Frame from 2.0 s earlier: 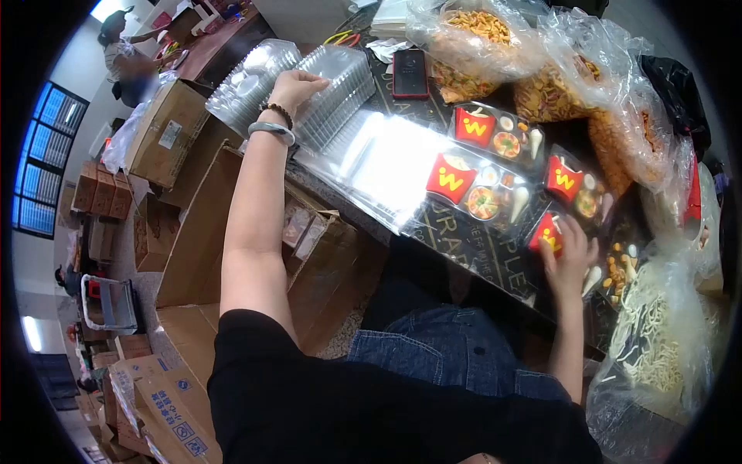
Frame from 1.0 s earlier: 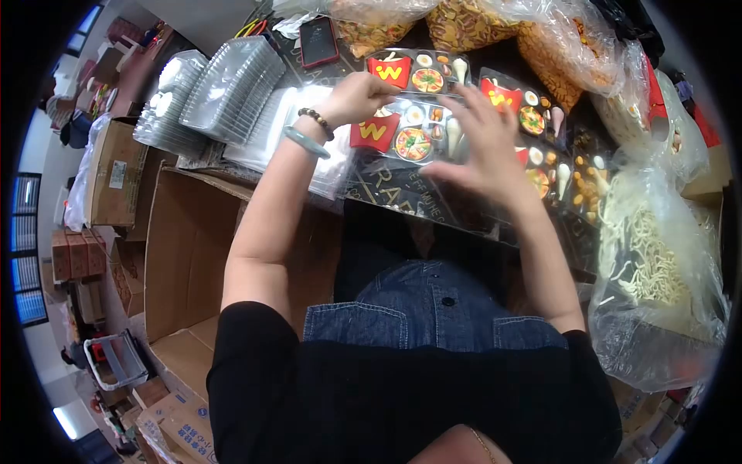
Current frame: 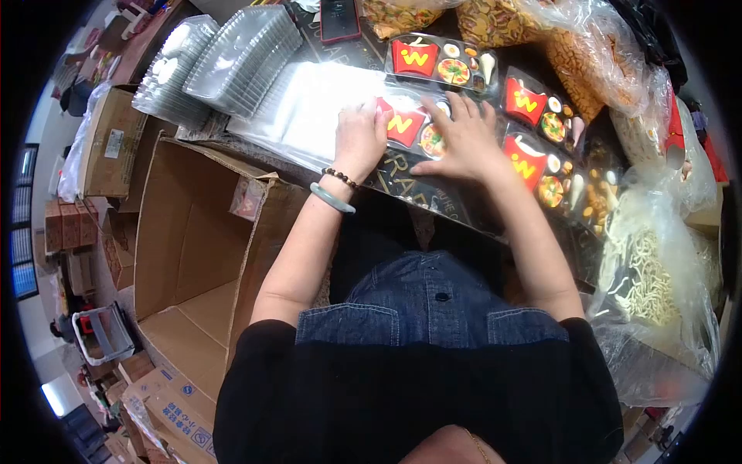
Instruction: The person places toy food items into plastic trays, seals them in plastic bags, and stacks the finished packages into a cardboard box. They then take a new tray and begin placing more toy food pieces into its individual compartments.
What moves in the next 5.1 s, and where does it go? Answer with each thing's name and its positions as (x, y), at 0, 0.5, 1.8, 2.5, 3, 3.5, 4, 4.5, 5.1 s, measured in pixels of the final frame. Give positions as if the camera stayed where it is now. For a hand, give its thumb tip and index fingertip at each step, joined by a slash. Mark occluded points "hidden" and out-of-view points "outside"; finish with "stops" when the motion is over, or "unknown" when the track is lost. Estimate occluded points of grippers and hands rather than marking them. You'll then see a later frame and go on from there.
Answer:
clear tray of toy food: (424, 131) (426, 94) (452, 140) (432, 134) (422, 132) (388, 145) (378, 140) (379, 169) (440, 229)
clear plastic tray lid: (424, 129) (426, 91) (451, 136) (432, 131) (422, 129) (388, 144) (378, 140) (379, 169) (440, 229)
clear plastic bag: (328, 110) (328, 110) (325, 116) (330, 118) (330, 118) (331, 117) (362, 138) (388, 174) (444, 215)
left hand: (386, 115)/(377, 101) (376, 141)/(353, 120) (338, 123)/(334, 124) (331, 113)/(330, 121) (331, 134)/(340, 101) (313, 137)/(321, 101) (336, 162)/(361, 113) (401, 248)/(464, 219) (423, 154)/(433, 156)
right hand: (415, 169)/(426, 100) (418, 124)/(417, 67) (446, 183)/(457, 116) (427, 175)/(431, 113) (418, 170)/(418, 108) (381, 174)/(363, 117) (412, 146)/(449, 105) (433, 188)/(454, 147) (502, 156)/(510, 149)

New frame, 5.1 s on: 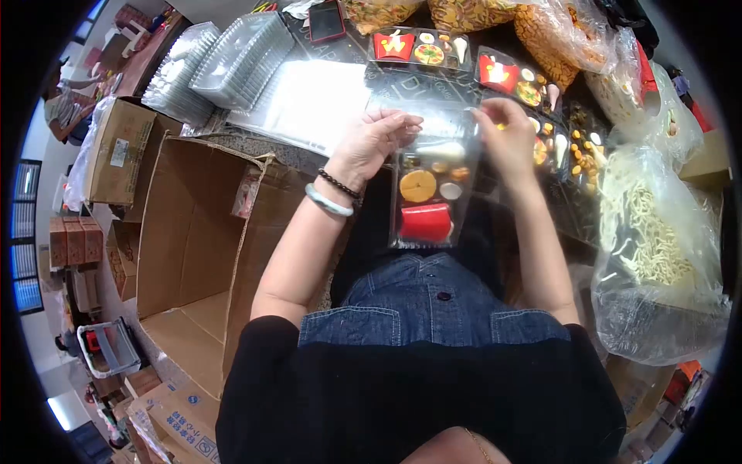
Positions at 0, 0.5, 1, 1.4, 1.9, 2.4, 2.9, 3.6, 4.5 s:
clear tray of toy food: (429, 191) (425, 198) (430, 196) (421, 209) (405, 227) (409, 221) stops
clear tray of toy food: (540, 146) (540, 146) (540, 146) (540, 146) (521, 140) (448, 120) stops
clear plastic tray lid: (429, 191) (425, 198) (430, 196) (421, 209) (405, 227) (409, 221) stops
clear plastic tray lid: hidden hidden hidden hidden hidden (238, 47) (241, 47) (244, 46) (445, 120)
clear plastic bag: (430, 176) (425, 187) (430, 188) (421, 207) (405, 227) (409, 221) stops
left hand: (401, 114)/(410, 116) (404, 126)/(416, 123) (397, 137)/(404, 135) (398, 169)/(397, 158) (442, 272)/(444, 240) (241, 53)/(229, 58) (238, 54)/(230, 63) (240, 53)/(230, 63) (433, 85)/(435, 81)
right hand: (475, 112)/(481, 105) (418, 104)/(420, 103) (482, 151)/(479, 140) (476, 193)/(472, 188) (518, 167)/(542, 121) (457, 145)/(477, 93) (482, 156)/(502, 114) (479, 168)/(495, 127) (472, 164)/(474, 93)

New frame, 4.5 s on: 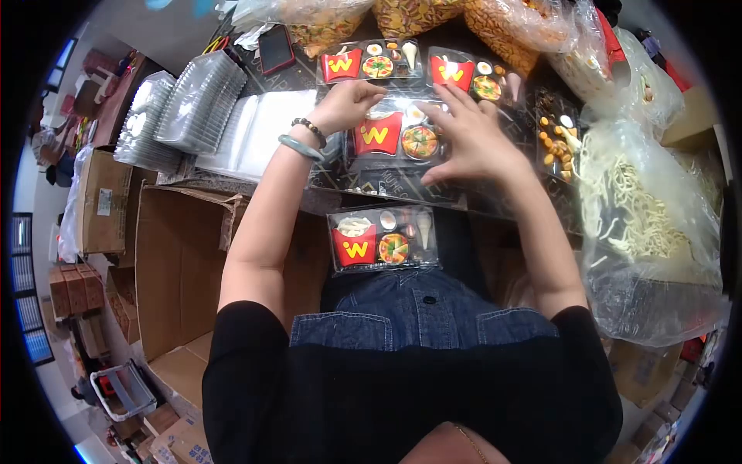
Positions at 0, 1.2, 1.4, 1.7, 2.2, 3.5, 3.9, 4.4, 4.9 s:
clear tray of toy food: (406, 136) (398, 135) (397, 134) (397, 136) (379, 139) (330, 143) (327, 146) (343, 129) (338, 120)
clear plastic tray lid: (400, 133) (396, 133) (394, 133) (395, 134) (375, 137) (327, 143) (324, 146) (340, 129) (335, 121)
clear plastic bag: (278, 133) (266, 135) (267, 137) (270, 137) (273, 141) (268, 139) (289, 140) (284, 137) (259, 141)
left hand: (383, 100)/(385, 95) (295, 151)/(291, 146) (299, 144)/(292, 145) (295, 148)/(288, 126) (286, 156)/(288, 138) (271, 177)/(295, 137) (286, 178)/(298, 130) (314, 174)/(337, 125) (257, 152)/(258, 117)
right hand: (431, 177)/(422, 102) (388, 172)/(383, 112) (389, 169)/(382, 109) (387, 172)/(382, 112) (376, 174)/(364, 116) (313, 174)/(307, 123) (356, 140)/(374, 92) (385, 137)/(404, 100) (338, 159)/(316, 102)

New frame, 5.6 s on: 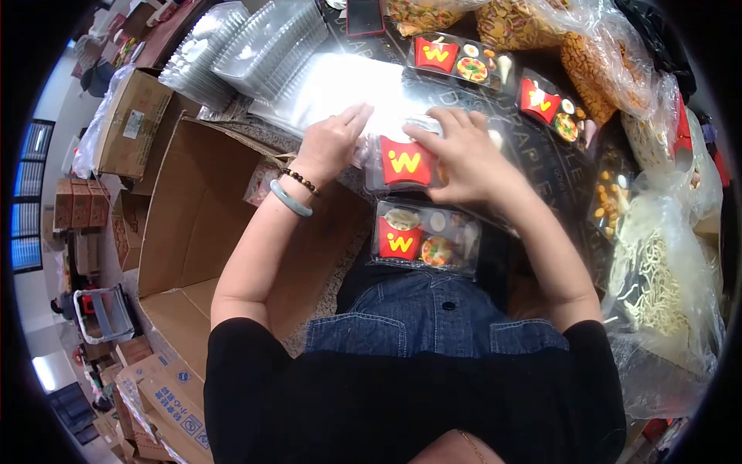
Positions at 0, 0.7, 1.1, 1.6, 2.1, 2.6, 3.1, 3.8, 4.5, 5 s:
clear tray of toy food: (435, 165) (432, 148) (432, 146) (419, 141) (419, 144) (449, 140) (458, 221) (448, 228) (449, 228) (447, 221)
clear plastic tray lid: (435, 165) (432, 148) (432, 146) (419, 141) (419, 144) (449, 140) (458, 221) (448, 228) (449, 228) (447, 221)
clear plastic bag: (354, 114) (423, 144) (432, 146) (423, 145) (423, 148) (451, 143) (459, 210) (450, 218) (450, 219) (449, 210)
left hand: (350, 130)/(372, 107) (391, 172)/(425, 128) (463, 212)/(499, 175) (452, 192)/(487, 146) (469, 196)/(499, 163) (453, 185)/(468, 171) (431, 130)/(438, 135) (428, 144)/(439, 136) (424, 146)/(433, 147) (419, 145)/(426, 138)
right hand: (437, 185)/(411, 126) (488, 153)/(518, 129) (485, 171)/(486, 157) (480, 173)/(482, 173) (478, 172)/(485, 156) (508, 172)/(517, 166) (498, 160)/(503, 145) (444, 149)/(439, 136) (439, 143)/(436, 134) (566, 104)/(556, 101)

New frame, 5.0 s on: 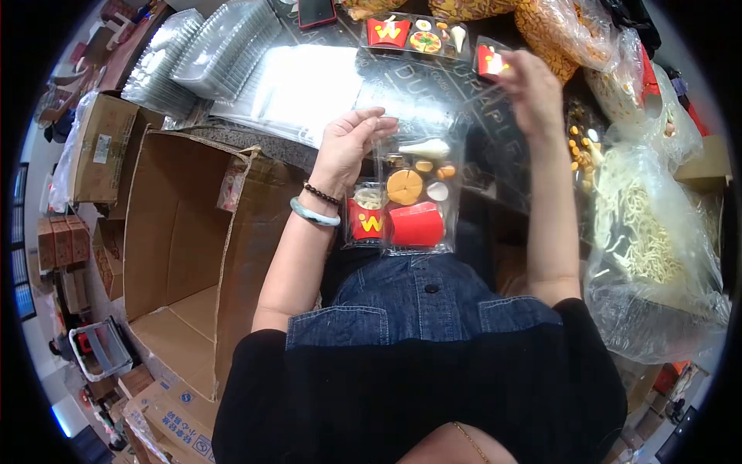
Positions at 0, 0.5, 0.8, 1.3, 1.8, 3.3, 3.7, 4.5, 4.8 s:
clear tray of toy food: (419, 193) (415, 193) (417, 199) (421, 228) (411, 213) stops
clear tray of toy food with pink cone: (508, 67) (508, 67) (508, 67) (508, 67) (508, 67) (508, 67) (454, 130) (454, 131) (447, 126)
clear plastic tray lid: (419, 193) (415, 193) (417, 199) (421, 228) (411, 213) stops
clear plastic tray lid: hidden hidden hidden hidden (243, 31) (232, 26) (465, 130) (466, 125) (454, 125)
clear plastic bag: (419, 182) (416, 189) (417, 198) (421, 228) (411, 213) stops
left hand: (378, 118)/(385, 111) (372, 142)/(379, 136) (367, 146)/(373, 143) (449, 270)/(465, 256) (399, 165)/(398, 146) (202, 30)/(210, 11) (447, 93)/(452, 84) (412, 103)/(406, 93) (347, 89)/(321, 65)
right hand: (522, 59)/(511, 58) (469, 146)/(465, 146) (465, 161)/(462, 161) (532, 311)/(526, 313) (556, 302)/(563, 306) (534, 124)/(554, 87) (486, 182)/(488, 97) (447, 164)/(444, 101) (440, 161)/(437, 100)

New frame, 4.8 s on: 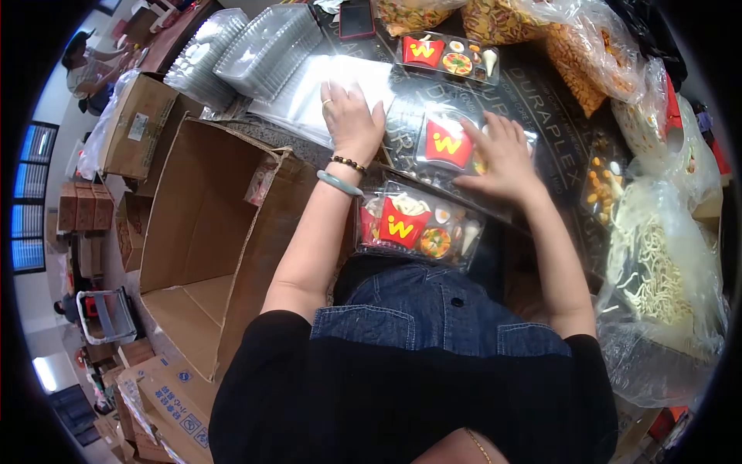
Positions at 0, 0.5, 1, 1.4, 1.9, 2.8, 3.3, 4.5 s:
clear tray of toy food with pink cone: (473, 148) (474, 147) (471, 146) (469, 145) (405, 132) (399, 133) (407, 144) (436, 216)
clear plastic tray lid: (473, 146) (469, 145) (466, 143) (463, 141) (394, 129) (390, 131) (397, 145) (429, 222)
clear plastic bag: (336, 99) (333, 98) (339, 101) (340, 101) (340, 101) (387, 129) (403, 144) (434, 207)
left hand: (379, 103)/(356, 78) (362, 120)/(357, 115) (354, 112)/(354, 104) (347, 125)/(355, 102) (328, 117)/(339, 93) (351, 150)/(379, 108) (409, 183)/(440, 139) (407, 125)/(420, 131)

